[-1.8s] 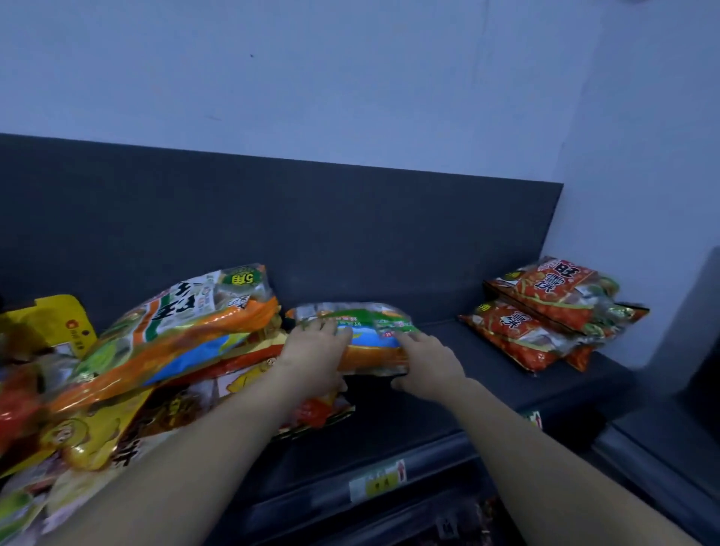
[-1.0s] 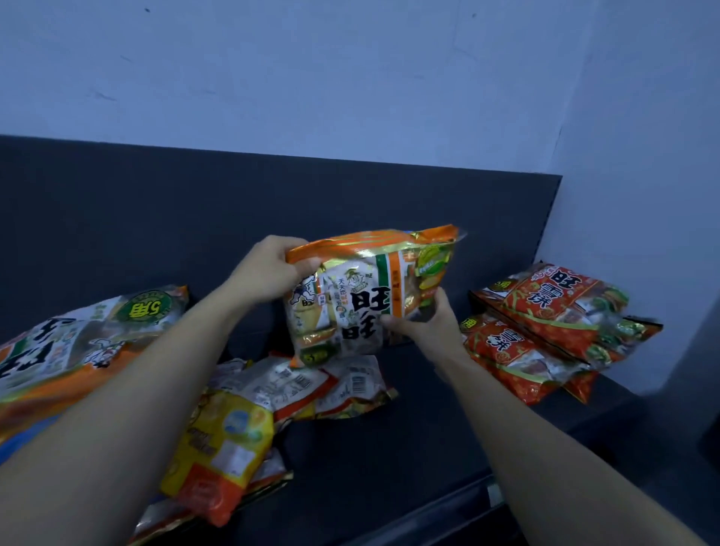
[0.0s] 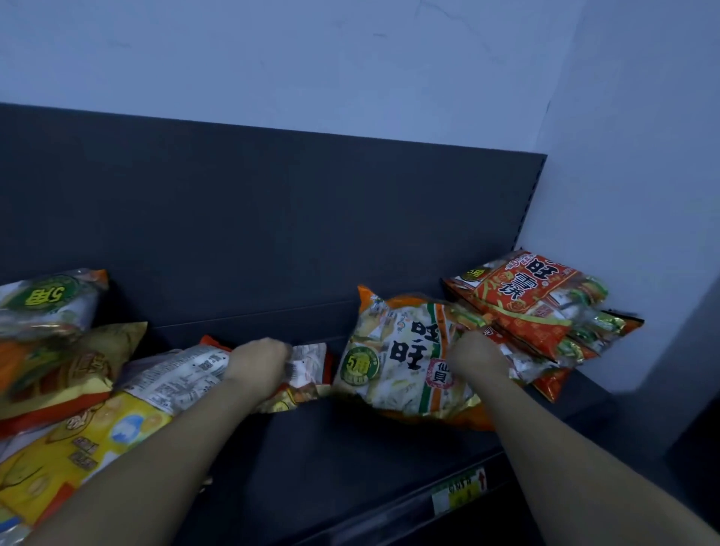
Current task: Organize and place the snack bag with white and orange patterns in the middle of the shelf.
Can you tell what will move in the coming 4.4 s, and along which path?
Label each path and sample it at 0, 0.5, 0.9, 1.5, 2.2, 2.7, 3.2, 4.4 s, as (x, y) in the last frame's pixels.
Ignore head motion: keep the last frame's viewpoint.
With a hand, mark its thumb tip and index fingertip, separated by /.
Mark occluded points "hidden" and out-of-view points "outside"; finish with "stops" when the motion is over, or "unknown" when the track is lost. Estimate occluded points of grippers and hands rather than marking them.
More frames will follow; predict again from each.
white and orange rice cracker bag: (414, 360) (347, 401) stops
white and orange rice cracker bag: (34, 321) (34, 321) (34, 321) (34, 321) (34, 321) (34, 321) (34, 321) outside
red and yellow mini bun snack bag: (290, 377) (262, 329) (243, 340) (253, 320) (85, 373) outside outside outside
red and yellow mini bun snack bag: (118, 422) (118, 422) (118, 422) (56, 455) outside hidden outside outside
left hand: (279, 363)/(281, 367) (248, 308)/(255, 314) (219, 311)/(229, 314) (150, 379)/(157, 351) outside unknown
right hand: (458, 350)/(460, 361) (325, 345)/(362, 289) (238, 356)/(266, 336) (253, 299)/(279, 303) (130, 346)/(134, 316) outside outside outside/(11, 269)

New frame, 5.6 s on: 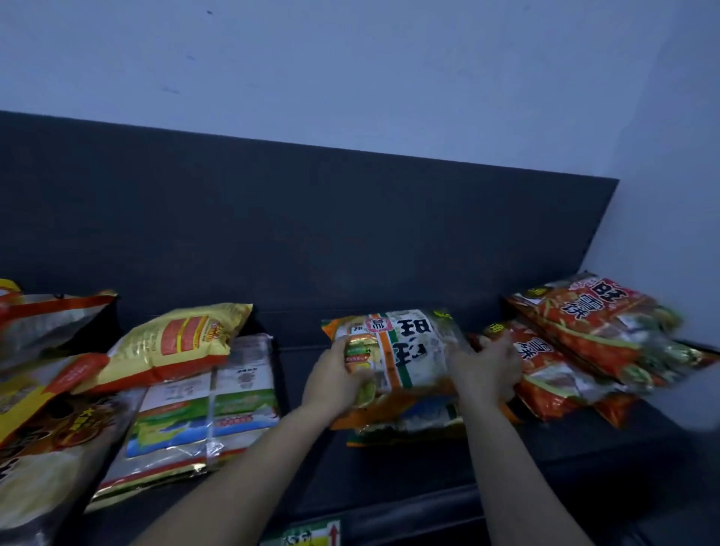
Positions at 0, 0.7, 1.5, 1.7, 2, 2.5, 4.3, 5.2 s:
white and orange rice cracker bag: (422, 426) (422, 426) (422, 426) (422, 426) (422, 426) (422, 426) (355, 417) (328, 428)
white and orange rice cracker bag: (399, 360) (392, 361) (392, 361) (392, 361) (392, 361) (396, 392) (339, 354) (327, 356)
white snow cracker bag with gold edges: (197, 417) (206, 412) (204, 320) (228, 301) (321, 256) (436, 300) (448, 339) (440, 352)
yellow potato chip bag: (174, 343) (174, 343) (174, 343) (174, 343) (174, 343) (174, 343) (174, 343) (192, 348)
left hand: (379, 366)/(356, 335) (257, 433)/(257, 389) (194, 222)/(192, 253) (188, 205)/(204, 220) (281, 266)/(279, 231) (382, 370)/(350, 348) (380, 374)/(364, 330) (236, 361)/(225, 315)
right hand: (444, 344)/(465, 336) (273, 394)/(272, 360) (252, 341)/(280, 283) (270, 319)/(303, 309) (349, 274)/(378, 285) (455, 296)/(476, 328) (449, 320)/(490, 321) (300, 324)/(304, 302)

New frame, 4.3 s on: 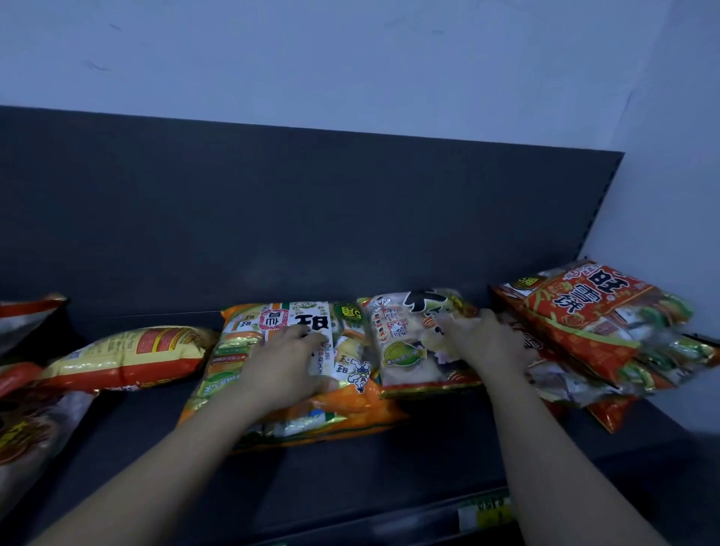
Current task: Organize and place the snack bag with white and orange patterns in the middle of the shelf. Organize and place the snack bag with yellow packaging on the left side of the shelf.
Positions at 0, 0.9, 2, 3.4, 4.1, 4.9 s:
white and orange rice cracker bag: (321, 423) (364, 416) stops
white and orange rice cracker bag: (290, 360) (285, 364) (341, 347) stops
red and yellow mini bun snack bag: outside outside outside (17, 353) (26, 333) outside
white snow cracker bag with gold edges: (422, 338) (418, 353) stops
yellow potato chip bag: (129, 358) (140, 355) (130, 316) (124, 300) (142, 287) outside
left hand: (340, 380)/(328, 330) (183, 367)/(173, 318) (90, 332)/(78, 299) outside outside outside
right hand: (419, 318)/(469, 318) (247, 328)/(257, 302) (130, 286)/(147, 268) (92, 333)/(140, 322) (123, 323)/(168, 306) outside

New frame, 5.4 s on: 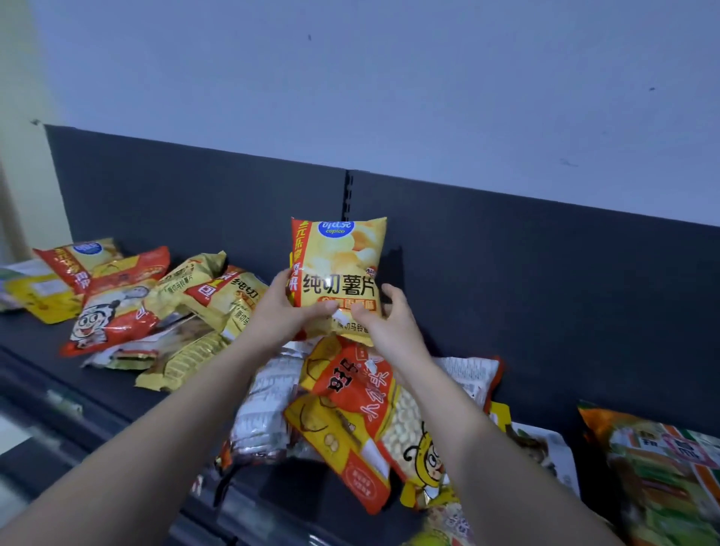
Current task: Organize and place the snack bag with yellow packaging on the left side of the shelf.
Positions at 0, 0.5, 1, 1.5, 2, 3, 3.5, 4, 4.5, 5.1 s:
red and yellow mini bun snack bag: (371, 405) (371, 405) (367, 408) (371, 394) (368, 396) (359, 384) stops
yellow potato chip bag: (335, 276) (285, 291) (298, 301) (306, 319) (303, 323) (297, 334) stops
white snow cracker bag with gold edges: (450, 524) (450, 524) (450, 524) (450, 524) (450, 524) (450, 524) outside outside outside outside
left hand: (340, 301)/(307, 270) (287, 305)/(255, 266) (302, 305)/(260, 263) (327, 326)/(286, 294) (316, 331)/(286, 296) outside/(477, 519) outside/(473, 474) outside/(453, 469) outside/(457, 511) outside/(446, 512)
right hand: (350, 300)/(376, 280) (311, 334)/(310, 305) (325, 344)/(327, 313) (381, 397)/(388, 358) (366, 407)/(378, 360) (519, 491)/(513, 472) outside/(546, 518) outside/(581, 542) outside outside

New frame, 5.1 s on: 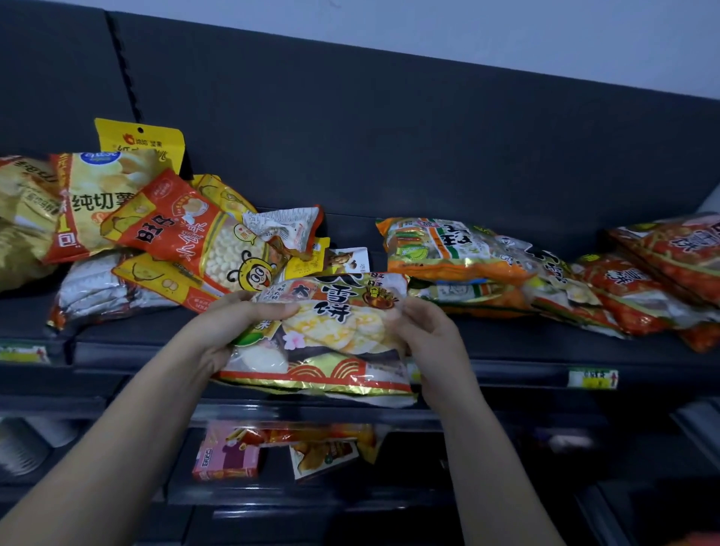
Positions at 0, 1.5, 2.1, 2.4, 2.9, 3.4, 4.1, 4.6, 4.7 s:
red and yellow mini bun snack bag: (193, 239) (193, 239) (193, 239) (193, 239) (193, 239) (193, 239) (193, 239) (193, 239) (215, 269)
white snow cracker bag with gold edges: (323, 335) (586, 249) (470, 213) stops
yellow walnut pouch: (306, 261) (306, 261) (306, 261) (311, 260) (305, 213) (237, 197) (237, 212) (252, 176) (266, 158)
yellow walnut pouch: (345, 261) (345, 261) (344, 263) (344, 268) (346, 264) (328, 230) (281, 253) (282, 250) (301, 242)
left hand: (297, 307)/(262, 292) (552, 261)/(532, 242) (353, 276)/(327, 254) (295, 286)/(298, 272) (285, 193)/(283, 209) (210, 172)/(219, 185) (248, 218)/(248, 216) (193, 181)/(191, 185) (173, 212)/(156, 197)
right hand: (389, 314)/(396, 296) (560, 249)/(558, 252) (351, 251)/(351, 241) (344, 284)/(335, 263) (355, 284)/(347, 272) (369, 193)/(368, 199) (319, 222)/(322, 227) (279, 207)/(287, 202) (295, 195)/(299, 195)

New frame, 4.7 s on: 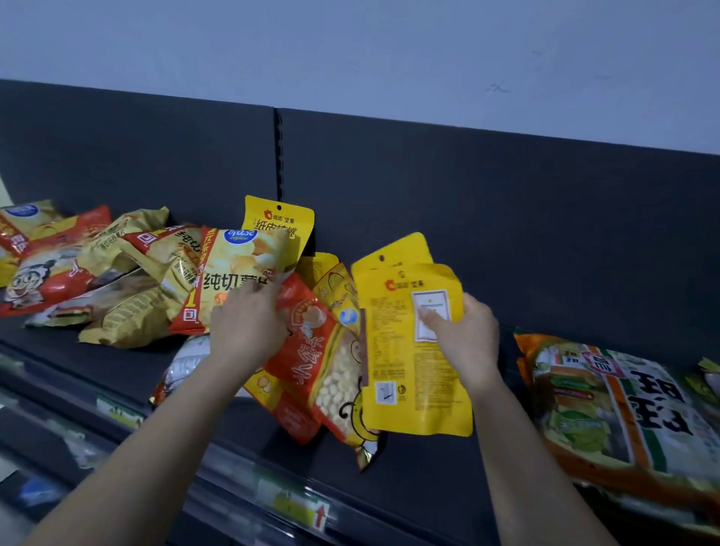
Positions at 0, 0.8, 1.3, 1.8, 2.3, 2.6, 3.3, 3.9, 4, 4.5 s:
red and yellow mini bun snack bag: (338, 295) hidden hidden (341, 285) (382, 229) (387, 213) (409, 358) (428, 387) stops
red and yellow mini bun snack bag: (281, 405) (281, 405) (281, 405) (281, 405) (281, 405) (281, 405) (281, 405) (315, 375) (324, 379) (318, 356)
red and yellow mini bun snack bag: (315, 355) (344, 320) (393, 345) (385, 347) stops
yellow walnut pouch: (394, 257) (418, 226) (424, 226) (396, 244) (459, 264) (463, 267) (507, 224) (436, 258) (436, 261) (444, 262)
yellow walnut pouch: (414, 349) (444, 332) (462, 340) (438, 352) (465, 371) (461, 370) (497, 328) (456, 325) (456, 327) (463, 331)
left hand: (285, 304)/(274, 284) (337, 271)/(338, 268) (380, 292)/(372, 267) (345, 291)/(338, 298) (364, 211)/(371, 221) (360, 192)/(380, 180) (396, 375)/(399, 343) (346, 369)/(317, 314) (347, 369)/(314, 327) (323, 298)/(337, 292)
right hand: (420, 303)/(425, 304) (469, 290)/(471, 298) (485, 291)/(492, 307) (457, 306)/(459, 315) (486, 321)/(492, 328) (487, 321)/(493, 331) (538, 293)/(545, 303) (477, 305)/(477, 327) (477, 310)/(475, 330) (484, 307)/(483, 331)

